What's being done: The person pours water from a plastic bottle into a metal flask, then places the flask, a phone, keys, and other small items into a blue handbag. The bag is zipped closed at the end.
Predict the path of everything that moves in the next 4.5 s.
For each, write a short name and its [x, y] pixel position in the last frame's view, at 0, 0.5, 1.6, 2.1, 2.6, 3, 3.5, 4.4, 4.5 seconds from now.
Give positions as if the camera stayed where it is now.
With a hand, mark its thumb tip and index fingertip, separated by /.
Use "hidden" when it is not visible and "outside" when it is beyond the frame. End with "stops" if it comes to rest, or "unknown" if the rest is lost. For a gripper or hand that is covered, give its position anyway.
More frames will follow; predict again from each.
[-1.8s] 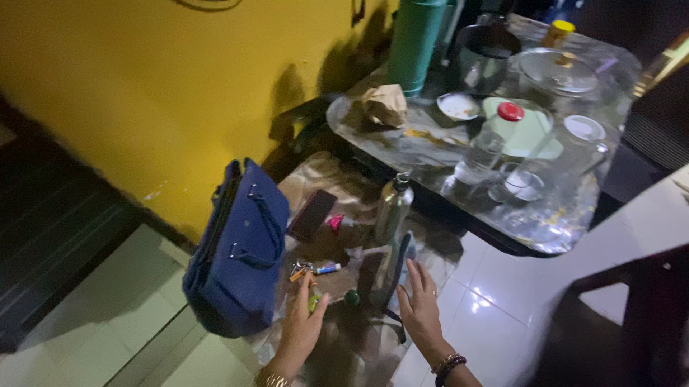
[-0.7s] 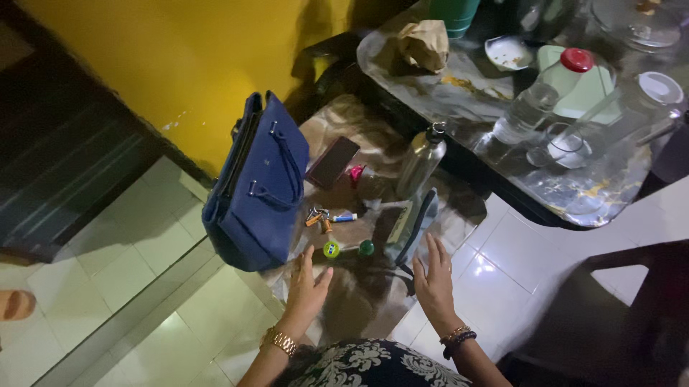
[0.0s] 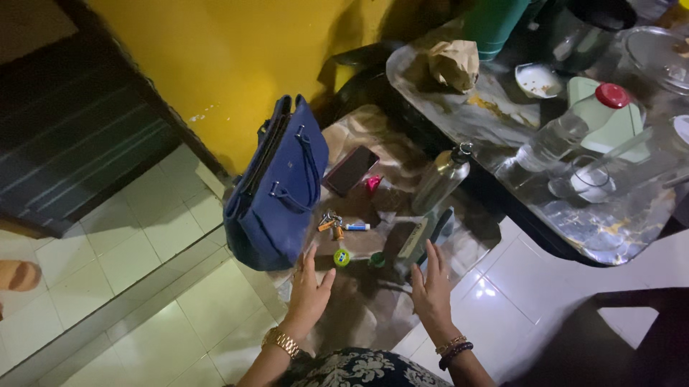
left hand: [334, 271]/[314, 244] [327, 264]/[305, 239] [325, 267]/[303, 243] [325, 264]/[311, 242] [330, 266]/[315, 243] [333, 269]/[320, 246] [351, 273]/[337, 249] [375, 255]/[359, 223] [387, 246]/[374, 214]
right hand: [414, 266]/[429, 241] [402, 263]/[415, 236] [399, 260]/[409, 233] [403, 262]/[414, 235] [409, 264]/[418, 237] [410, 264]/[421, 239] [435, 255]/[446, 229] [471, 177]/[492, 150] [469, 167]/[489, 138]

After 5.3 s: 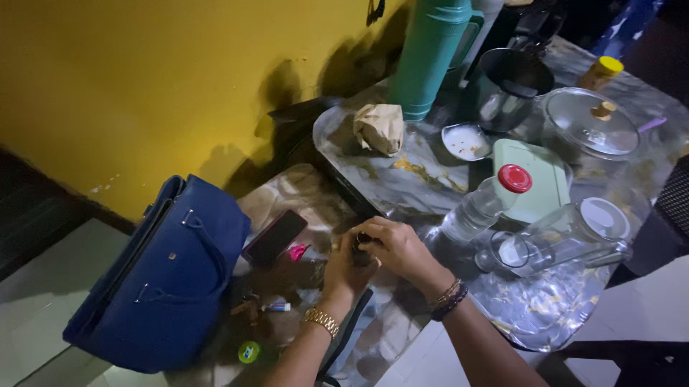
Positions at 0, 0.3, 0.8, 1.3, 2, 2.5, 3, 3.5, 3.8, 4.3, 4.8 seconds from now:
stainless steel flask: [354, 261] [352, 253] [359, 259] [351, 254] [361, 281] [363, 287] [363, 300] [352, 299] [355, 300] [342, 327] [352, 310]
black flask cap with metal clip: [362, 241] [360, 234] [366, 238] [363, 235] [372, 256] [383, 280] [380, 280] [363, 257] [383, 274] [372, 271] [381, 291]
left hand: [376, 262]/[357, 230] [373, 260]/[353, 230] [379, 264]/[356, 227] [376, 268]/[367, 242] [365, 280]/[348, 258] [386, 298]/[354, 263] [380, 321]/[358, 258] [385, 316]/[357, 248] [375, 334]/[358, 253] [373, 334]/[355, 260] [371, 346]/[363, 270]
right hand: [366, 248]/[356, 230] [360, 243]/[356, 226] [367, 244]/[360, 229] [359, 245]/[358, 216] [378, 241]/[378, 222] [410, 218]/[382, 213] [370, 219]/[345, 231] [398, 241]/[374, 209] [387, 268]/[377, 256] [393, 247]/[381, 241] [394, 271]/[379, 268]

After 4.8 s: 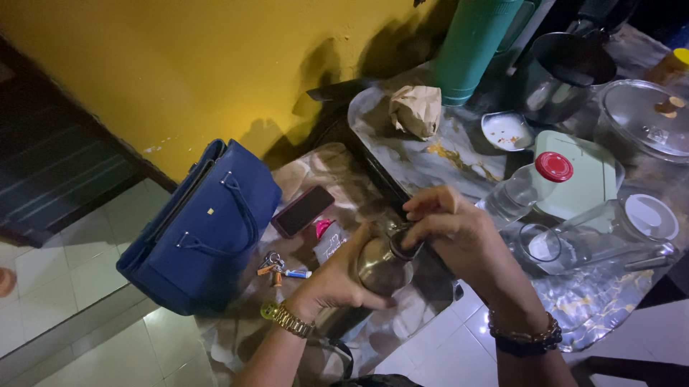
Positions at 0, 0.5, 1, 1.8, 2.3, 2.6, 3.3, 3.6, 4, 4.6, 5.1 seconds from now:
stainless steel flask: [374, 274] [378, 262] [391, 246] [408, 217] [407, 212] [420, 217] [414, 221] [406, 222] [398, 213] hidden hidden
black flask cap with metal clip: [406, 241] [409, 238] [450, 202] [444, 191] stops
clear water bottle: [514, 196] [514, 196] [514, 196] [514, 196] [514, 196] [514, 196] [520, 183] [524, 181] [514, 170] [462, 209] [446, 234]
red bottle lid: [553, 167] [553, 167] [553, 167] [553, 167] [553, 167] [553, 167] [557, 154] [558, 155] [534, 143] [471, 166] [465, 172]
left hand: [390, 310]/[388, 239] [391, 293]/[382, 234] [405, 269]/[396, 218] [421, 238]/[412, 189] [421, 232]/[407, 188] [432, 236]/[421, 188] [425, 239]/[416, 189] [419, 241]/[407, 192] [412, 228]/[395, 189] [461, 195]/[460, 147] [474, 194]/[465, 187]
right hand: [419, 237]/[405, 231] [423, 242]/[412, 222] [467, 198]/[460, 181] [436, 208]/[450, 193] [462, 250]/[480, 239] [466, 225]/[520, 214] [479, 189]/[536, 203] [488, 183]/[539, 193] [481, 176]/[533, 171] [441, 244]/[467, 202] [425, 267]/[442, 223]

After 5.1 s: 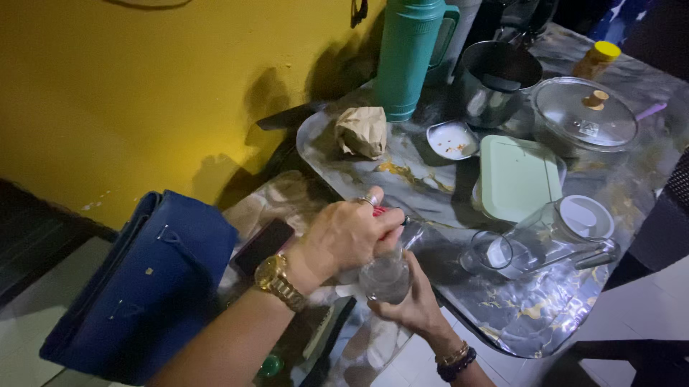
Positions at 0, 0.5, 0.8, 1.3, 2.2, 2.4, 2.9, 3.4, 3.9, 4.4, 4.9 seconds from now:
clear water bottle: [384, 269] [381, 264] [391, 244] [396, 247] [396, 246] [396, 246] [402, 244] [406, 242] [409, 241] stops
red bottle lid: [379, 213] [342, 212] [315, 241] [276, 285] [276, 293] [277, 293] [277, 293] [279, 293] [283, 294] stops
left hand: [398, 229]/[389, 222] [355, 199]/[342, 225] [299, 230]/[310, 240] [281, 255]/[298, 264] [283, 263]/[303, 272] [285, 263]/[305, 272] [284, 263]/[305, 271] [287, 263]/[307, 271] [290, 263]/[309, 269] stops
right hand: [372, 304]/[385, 252] [378, 302]/[400, 248] [398, 278]/[417, 228] [416, 278]/[421, 229] [407, 272]/[425, 226] [407, 272]/[424, 224] [419, 271]/[433, 222] [435, 271]/[436, 218] [443, 271]/[439, 216] [448, 268]/[441, 214] [446, 266]/[442, 213]

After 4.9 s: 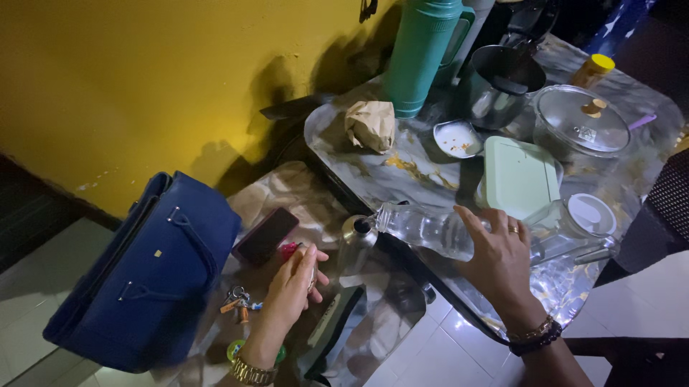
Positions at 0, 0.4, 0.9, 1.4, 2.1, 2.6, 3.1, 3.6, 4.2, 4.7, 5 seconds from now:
clear water bottle: [430, 230] [431, 229] [434, 230] [435, 228] [437, 226] [426, 231] [405, 243] [391, 265] [403, 252] [444, 167] [448, 166]
red bottle lid: [310, 278] [310, 279] [310, 279] [311, 278] [308, 274] [324, 258] [377, 200] [395, 199] [412, 199] [466, 131] [469, 133]
left hand: [310, 249]/[325, 260] [311, 250]/[325, 259] [309, 250]/[325, 261] [310, 251]/[326, 260] [302, 256]/[322, 258] [332, 237]/[334, 237] [390, 200]/[374, 194] [392, 199]/[409, 194] [437, 215]/[437, 180] [412, 218]/[413, 195] [429, 226]/[430, 198]
right hand: [458, 259]/[458, 207] [461, 257]/[459, 205] [449, 254]/[460, 202] [470, 252]/[461, 201] [473, 250]/[461, 199] [443, 268]/[458, 211] [413, 275]/[436, 226] [389, 306]/[397, 245] [399, 284]/[411, 223] [418, 180]/[463, 161] [425, 177]/[470, 163]

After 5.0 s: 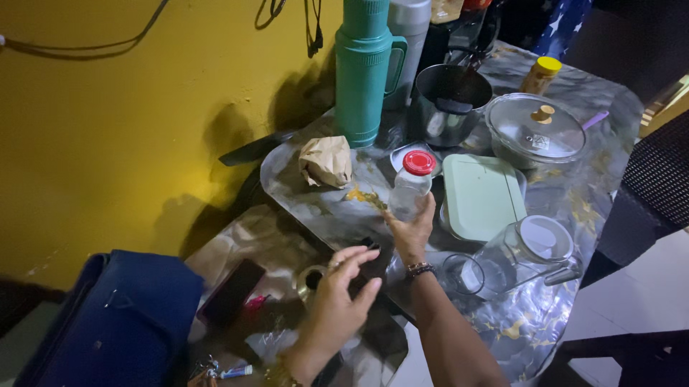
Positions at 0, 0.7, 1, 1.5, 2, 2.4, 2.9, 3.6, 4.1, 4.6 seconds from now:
black flask cap with metal clip: [369, 246] [369, 246] [360, 252] [339, 264] [301, 294] [302, 294] [304, 293] [305, 289] [301, 296] [308, 291]
left hand: [377, 282]/[375, 251] [411, 261]/[408, 231] [373, 266]/[375, 245] [324, 300]/[292, 258] [328, 296]/[305, 273] [328, 302]/[312, 282] [330, 301]/[312, 273] [330, 298]/[311, 276] [334, 301]/[286, 269] [332, 301]/[282, 269]
right hand: [385, 212]/[427, 191] [381, 250]/[405, 234] [368, 247]/[371, 230] [338, 279]/[338, 252] [309, 295]/[295, 289] [296, 296]/[307, 278] [299, 296]/[292, 272] [305, 296]/[310, 281] [309, 299]/[288, 288] [293, 294]/[304, 272]

